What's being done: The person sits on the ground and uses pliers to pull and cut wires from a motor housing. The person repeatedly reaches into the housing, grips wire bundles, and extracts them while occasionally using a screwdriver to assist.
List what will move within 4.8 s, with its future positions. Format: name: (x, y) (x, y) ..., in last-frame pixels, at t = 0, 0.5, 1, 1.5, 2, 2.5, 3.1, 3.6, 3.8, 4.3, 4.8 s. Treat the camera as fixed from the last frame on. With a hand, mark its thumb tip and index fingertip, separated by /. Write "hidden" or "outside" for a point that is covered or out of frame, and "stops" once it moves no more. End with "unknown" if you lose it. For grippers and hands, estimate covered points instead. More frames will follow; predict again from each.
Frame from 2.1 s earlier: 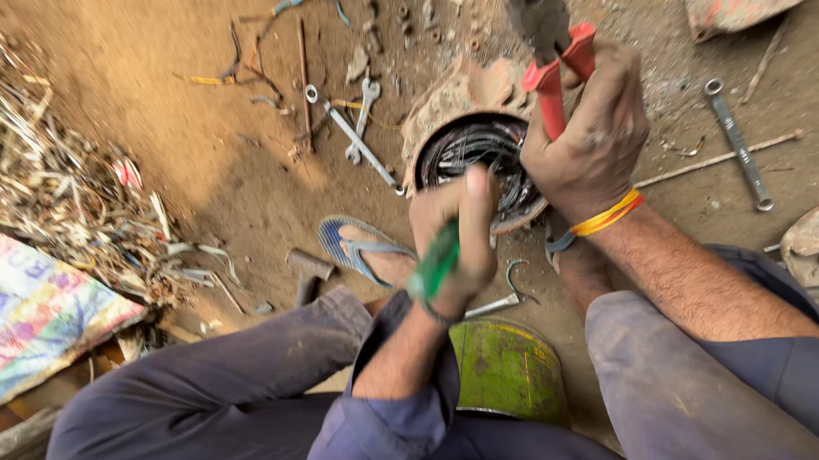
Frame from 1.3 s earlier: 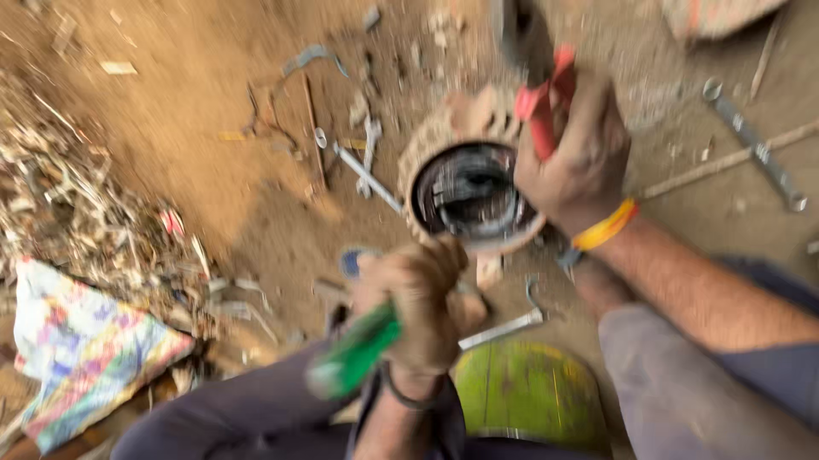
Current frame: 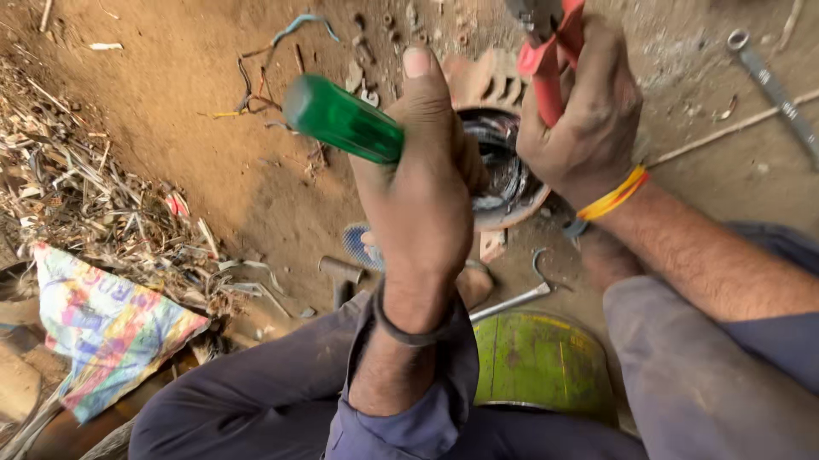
green-handled screwdriver: (371, 133) (387, 178) (217, 190) (359, 114) (342, 18) (424, 72) (278, 74) (424, 70) (438, 62) outside (425, 79)
red-handled pliers: (548, 45) (547, 64) (546, 15) (545, 48) (541, 28) (547, 39) (544, 31) (543, 28) (543, 35) (548, 38) (548, 44)
left hand: (422, 151)/(443, 209) (397, 115)/(434, 171) (275, 113)/(355, 179) (367, 40)/(407, 126) (386, 18)/(414, 84) (468, 35)/(463, 91) (312, 15)/(360, 117) outside outside outside/(362, 45) outside/(394, 21)
right hand: (540, 87)/(569, 42) (549, 83)/(575, 35) (539, 76)/(572, 26) (547, 70)/(576, 20) (544, 80)/(572, 28) (544, 80)/(581, 23) (540, 78)/(572, 27) (544, 77)/(573, 26) (538, 80)/(572, 31) (537, 74)/(567, 23) (537, 65)/(567, 21)

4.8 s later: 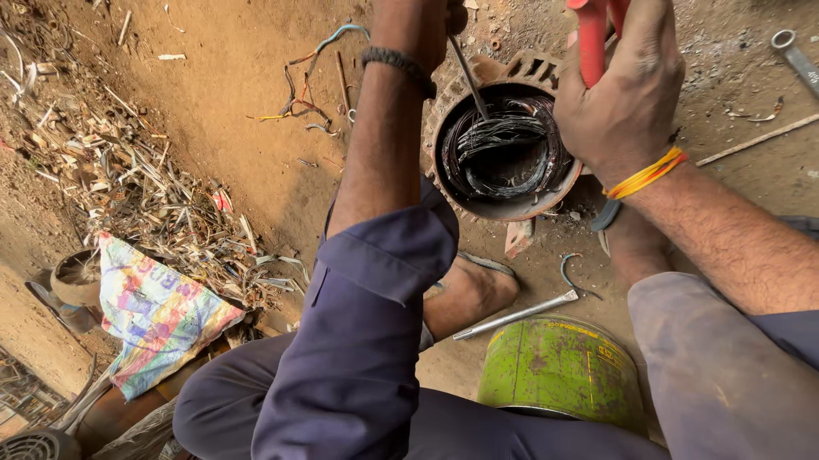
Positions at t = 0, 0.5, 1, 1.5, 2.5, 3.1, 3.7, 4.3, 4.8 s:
green-handled screwdriver: (461, 61) (33, 352) (440, 165) (288, 242) (328, 235) (306, 239) (524, 227) (359, 232) (394, 257)
red-handled pliers: (596, 19) (589, 14) (598, 14) (603, 9) outside outside (694, 131) outside (599, 455)
left hand: outside/(433, 1) (195, 147)/(322, 212) (447, 86)/(478, 166) (339, 136)/(407, 203) (409, 179)/(423, 169) (360, 209)/(379, 215) (510, 241)/(480, 181) (381, 242)/(366, 225) (414, 251)/(408, 234)
right hand: (582, 42)/outside (578, 50)/(612, 4) (578, 53)/(619, 15) (585, 47)/(630, 2) (585, 38)/outside (603, 37)/outside (609, 177)/(577, 165) outside/(755, 417) outside/(575, 384)

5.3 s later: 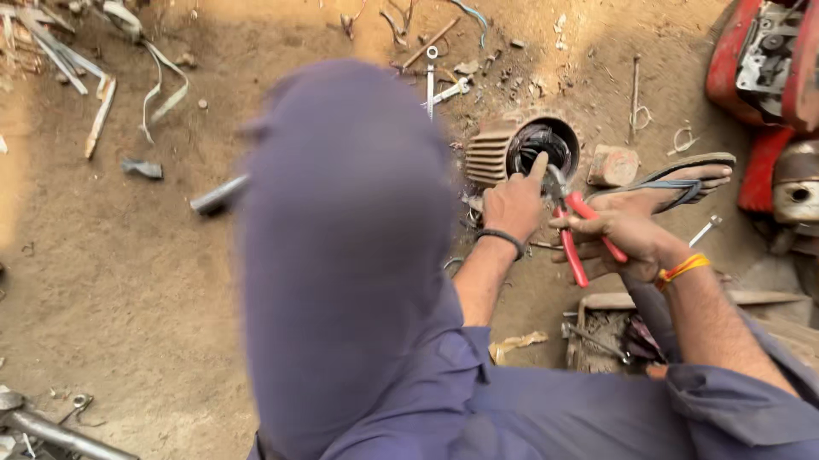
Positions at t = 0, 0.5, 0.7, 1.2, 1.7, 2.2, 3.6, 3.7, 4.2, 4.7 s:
green-handled screwdriver: (439, 202) (417, 233) stops
red-handled pliers: (573, 215) (558, 197) (553, 202) (551, 204) (545, 204) (549, 203) (545, 210) (549, 210) (557, 202) (551, 200)
left hand: (528, 186)/(538, 150) (519, 177)/(522, 167) (518, 182)/(520, 169) (525, 183)/(526, 173) stops
right hand: (568, 216)/(549, 223) (558, 205)/(536, 210) (553, 208)/(533, 209) (534, 223)/(535, 232) (535, 215)/(531, 229) (534, 220)/(532, 233) (542, 225)/(542, 244) (543, 219)/(536, 235) (551, 215)/(548, 232) (549, 213)/(547, 231)

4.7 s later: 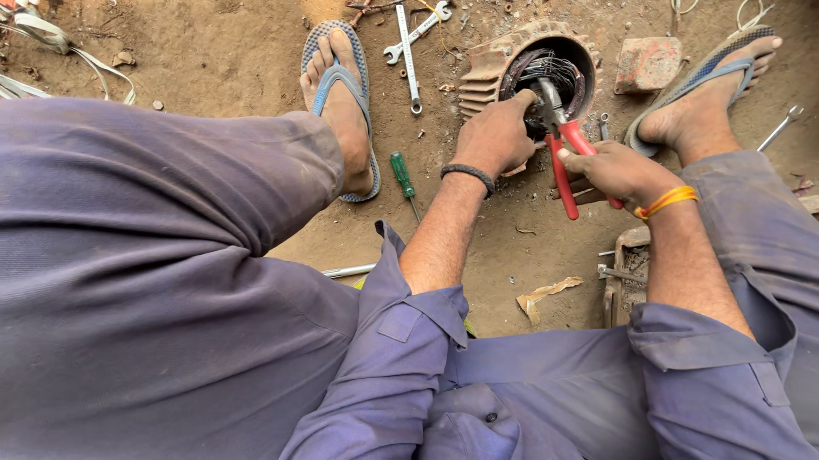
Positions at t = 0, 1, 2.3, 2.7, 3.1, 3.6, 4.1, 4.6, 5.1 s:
red-handled pliers: (566, 137) (562, 149) (577, 153) (569, 132) (556, 137) (555, 138) (548, 148) (553, 133) (574, 135)
left hand: (524, 139)/(533, 103) (532, 135)/(527, 116) (522, 140)/(530, 84) (516, 145)/(532, 85) (536, 148)/(534, 87) (561, 163)/(530, 189) (583, 183)/(534, 203) (606, 173)/(537, 186) (625, 150)/(568, 182)
right hand: (561, 155)/(562, 174) (546, 162)/(546, 185) (573, 168)/(571, 188) (557, 144)/(556, 162) (537, 154)/(530, 172) (542, 157)/(541, 186) (533, 164)/(546, 184) (544, 159)/(544, 181) (572, 172)/(585, 176)

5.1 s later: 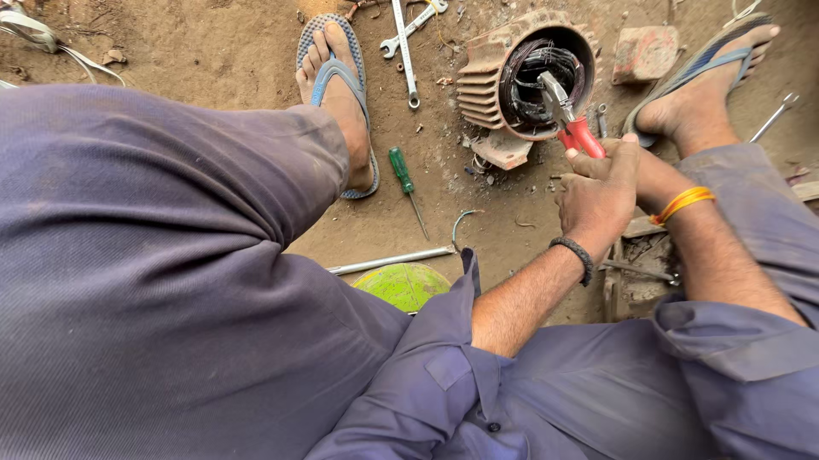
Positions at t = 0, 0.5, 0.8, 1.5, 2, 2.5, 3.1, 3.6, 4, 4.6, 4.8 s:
red-handled pliers: (577, 129) (601, 112) (584, 131) (578, 120) (571, 138) (560, 144) (566, 141) (578, 142) (578, 162) (578, 182) (571, 182)
finned motor housing with wire windings: (530, 79) (536, 84) (543, 88) (533, 85) (540, 92) (534, 92) (536, 69) (537, 73) (530, 73) (550, 99) (559, 109)
left hand: (631, 143)/(571, 177) (559, 104)/(567, 155) (599, 119)/(580, 165) (566, 117)/(596, 136) (621, 152)/(551, 179) (605, 163)/(539, 171) (529, 109)/(531, 70) (554, 136)/(541, 96) (545, 120)/(524, 73) (541, 143)/(538, 115) (531, 144)/(533, 117)
right hand: (575, 167)/(587, 171) (605, 117)/(609, 151) (583, 143)/(591, 176) (576, 144)/(581, 173) (565, 192)/(553, 175) (564, 174)/(546, 183) (559, 165)/(543, 173) (581, 153)/(552, 147) (575, 178)/(558, 173) (567, 203)/(569, 194) (565, 208)/(564, 190)

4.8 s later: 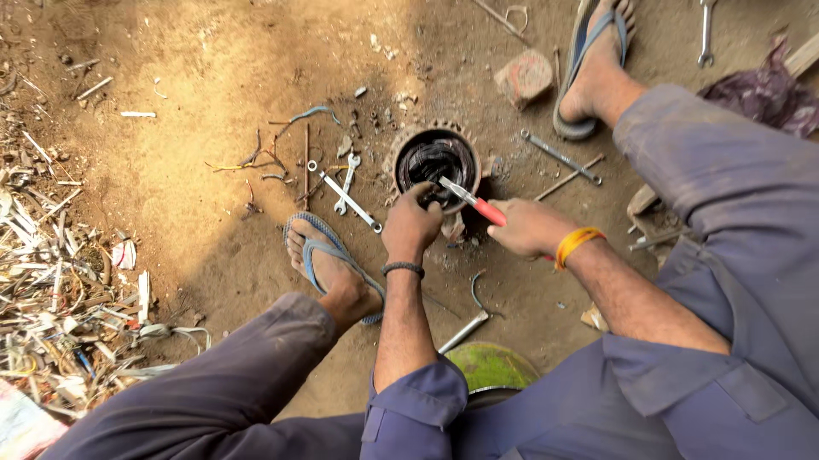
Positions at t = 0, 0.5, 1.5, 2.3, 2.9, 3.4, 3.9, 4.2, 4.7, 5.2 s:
red-handled pliers: (484, 207) (466, 203) (452, 204) (458, 210) (525, 202) (470, 228) (453, 211) (444, 205) (454, 210) (502, 176)
finned motor housing with wire windings: (435, 166) (424, 168) (425, 185) (421, 186) (423, 185) (422, 183) (416, 177) (411, 174) (410, 175) (428, 180)
left hand: (432, 204)/(425, 183) (422, 209)/(416, 186) (427, 216)/(417, 196) (424, 221)/(418, 191) (425, 211)/(388, 181) (427, 216)/(409, 189) (418, 212)/(414, 186) (418, 213)/(412, 183) (417, 220)/(408, 187) (423, 198)/(404, 168)
right hand: (491, 231)/(488, 214) (474, 227)/(468, 198) (463, 227)/(476, 205) (463, 226)/(468, 234) (518, 174)/(506, 183) (482, 252)/(489, 248) (451, 228)/(459, 224) (438, 221)/(442, 213) (454, 226)/(454, 228) (497, 191)/(492, 188)

